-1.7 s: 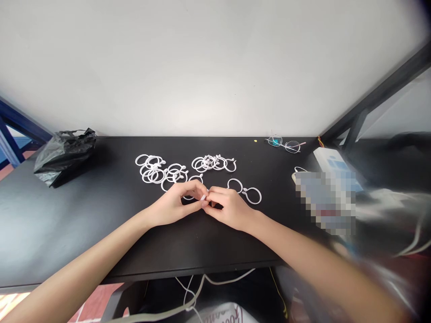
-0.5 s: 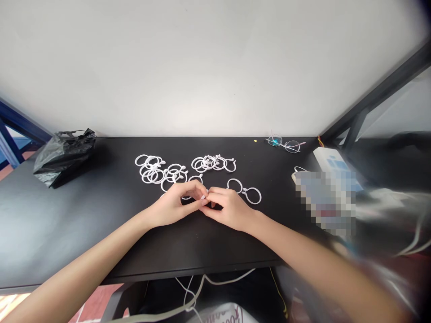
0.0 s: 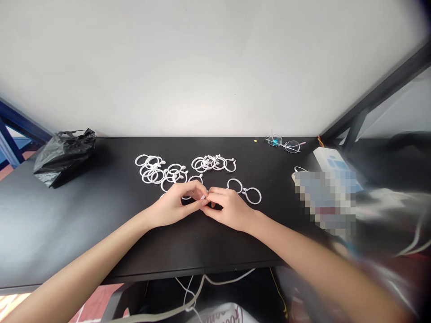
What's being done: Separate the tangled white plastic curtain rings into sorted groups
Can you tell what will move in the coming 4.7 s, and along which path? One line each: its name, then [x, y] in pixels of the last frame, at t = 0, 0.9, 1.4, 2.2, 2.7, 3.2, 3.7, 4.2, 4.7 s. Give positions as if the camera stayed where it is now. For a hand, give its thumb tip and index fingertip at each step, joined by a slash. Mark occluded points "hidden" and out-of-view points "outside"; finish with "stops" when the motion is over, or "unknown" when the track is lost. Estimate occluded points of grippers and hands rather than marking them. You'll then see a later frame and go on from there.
white plastic curtain ring: [204, 197] [202, 194] [200, 188] [202, 188] [202, 190] [202, 192] stops
left hand: [207, 201]/[208, 200] [205, 194]/[206, 197] [199, 185]/[198, 186] [199, 184]/[200, 186] [201, 186]/[202, 188] [202, 188]/[202, 190] [204, 191]/[205, 192] [206, 196]/[209, 199] [207, 197]/[209, 199]
right hand: [202, 206]/[205, 209] [202, 204]/[204, 207] [202, 204]/[200, 200] [202, 206]/[199, 202] [204, 202]/[200, 201] [203, 203]/[201, 203] [203, 204]/[204, 206] [203, 205]/[206, 209] [203, 206]/[206, 209]

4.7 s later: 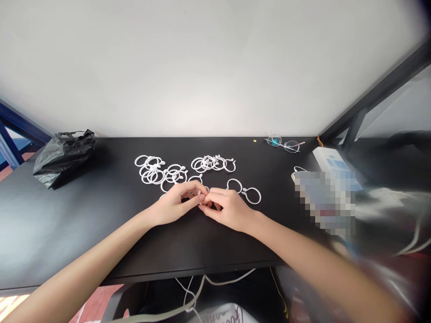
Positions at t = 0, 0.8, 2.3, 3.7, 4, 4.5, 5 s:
white plastic curtain ring: [203, 194] [203, 194] [208, 188] [202, 192] [180, 180] stops
left hand: [206, 197]/[209, 199] [206, 196]/[210, 195] [203, 190]/[199, 204] [206, 198]/[211, 188] [196, 183]/[194, 171] [190, 178]/[194, 171] [211, 215]/[209, 217]
right hand: [203, 206]/[206, 210] [208, 202]/[208, 205] [207, 195]/[208, 194] [212, 190]/[211, 191] [208, 193]/[208, 183] [214, 188]/[210, 187] [221, 180]/[217, 171]

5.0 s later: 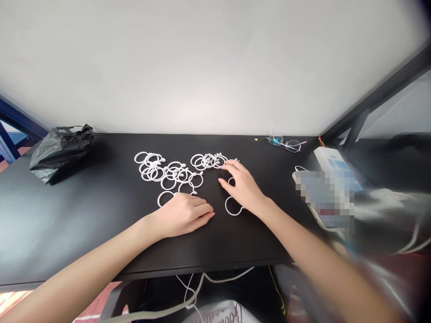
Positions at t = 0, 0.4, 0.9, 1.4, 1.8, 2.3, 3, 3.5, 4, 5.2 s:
white plastic curtain ring: [231, 165] [230, 177] [228, 171] [205, 184] [207, 188] [203, 187] [199, 186] [179, 176] hidden hidden
white plastic curtain ring: hidden hidden hidden hidden hidden hidden hidden [238, 189] [236, 188] [201, 185]
left hand: [211, 213]/[210, 215] [209, 206]/[207, 209] [205, 189]/[208, 184] [208, 192]/[216, 180] [208, 197]/[215, 177] [206, 191]/[210, 178] [204, 191]/[206, 177] [187, 176]/[187, 168] [194, 185]/[198, 178] [208, 193]/[208, 173]
right hand: [222, 178]/[218, 169] [230, 180]/[223, 178] [230, 173]/[228, 178] [213, 198]/[213, 206] [213, 185]/[212, 178] [213, 185]/[214, 183] [212, 186]/[213, 186] [224, 188]/[227, 182] [232, 196]/[228, 190] [213, 189]/[210, 184]

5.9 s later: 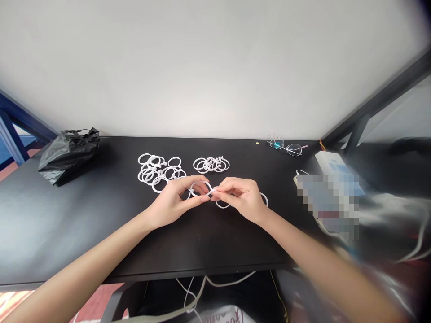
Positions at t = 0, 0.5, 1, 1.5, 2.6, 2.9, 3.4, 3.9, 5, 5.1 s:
white plastic curtain ring: [200, 190] [196, 185] [181, 182] hidden hidden hidden hidden hidden hidden hidden
white plastic curtain ring: [260, 201] [260, 201] [260, 201] [260, 201] [260, 201] [260, 201] [260, 201] [260, 201] [256, 199] [250, 197]
white plastic curtain ring: [223, 199] [223, 199] [225, 200] [237, 172] [206, 194] [199, 197] [204, 201] [204, 201] [181, 184] [180, 184]
left hand: [208, 197]/[210, 185] [204, 192]/[202, 179] [190, 180]/[183, 174] [189, 179]/[186, 171] [202, 193]/[197, 201] [207, 198]/[207, 196] [205, 197]/[203, 204] [205, 197]/[203, 203] [190, 184]/[185, 184] [189, 183]/[184, 185]
right hand: [215, 196]/[215, 197] [217, 197]/[214, 190] [231, 195]/[225, 196] [233, 169]/[239, 167] [214, 196]/[215, 191] [210, 200]/[211, 197] [211, 206]/[209, 201] [211, 204]/[208, 201] [240, 204]/[242, 197] [237, 201]/[239, 194]

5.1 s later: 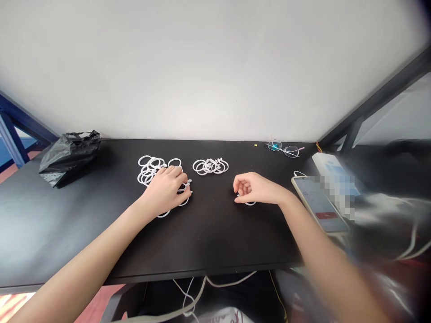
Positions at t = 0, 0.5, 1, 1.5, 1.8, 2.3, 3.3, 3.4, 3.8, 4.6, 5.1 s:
white plastic curtain ring: [249, 197] [238, 196] [212, 196] [207, 191] [203, 188] [204, 189] [200, 187] [195, 184] [190, 188] [188, 190] hidden
white plastic curtain ring: hidden hidden hidden hidden hidden hidden hidden hidden hidden [227, 174] [211, 185]
left hand: [189, 185]/[184, 186] [194, 187]/[194, 188] [213, 202]/[213, 184] [212, 201]/[211, 181] [210, 195]/[211, 180] [209, 197]/[209, 184] [205, 194]/[202, 181] [200, 190]/[198, 178] [194, 190]/[192, 183] [201, 192]/[198, 182] [204, 190]/[207, 191]
right hand: [236, 202]/[239, 195] [227, 194]/[228, 189] [218, 197]/[222, 191] [217, 193]/[216, 188] [216, 194]/[213, 189] [216, 193]/[215, 191] [217, 188]/[216, 183] [220, 182]/[219, 171] [222, 181]/[219, 170] [228, 178]/[230, 182] [216, 195]/[209, 200]

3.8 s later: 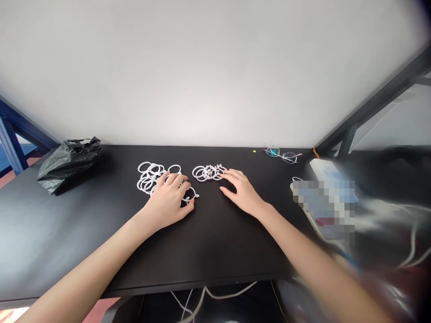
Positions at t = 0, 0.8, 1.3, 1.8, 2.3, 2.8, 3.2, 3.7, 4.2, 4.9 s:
white plastic curtain ring: hidden [226, 179] [209, 191] [210, 203] [203, 200] [199, 202] [196, 202] [194, 206] [194, 208] [186, 193]
left hand: [193, 196]/[191, 189] [200, 198]/[197, 187] [203, 196]/[206, 197] [207, 208]/[197, 221] [209, 207]/[208, 194] [207, 207]/[207, 196] [211, 211]/[205, 199] [209, 208]/[203, 208] [207, 209]/[202, 212] [199, 198]/[192, 192]
right hand: [221, 186]/[217, 175] [226, 184]/[229, 188] [215, 202]/[208, 206] [213, 195]/[212, 196] [212, 200]/[214, 201] [210, 207]/[210, 204] [208, 206]/[208, 204] [207, 212]/[215, 217] [207, 214]/[216, 221] [228, 185]/[228, 182]

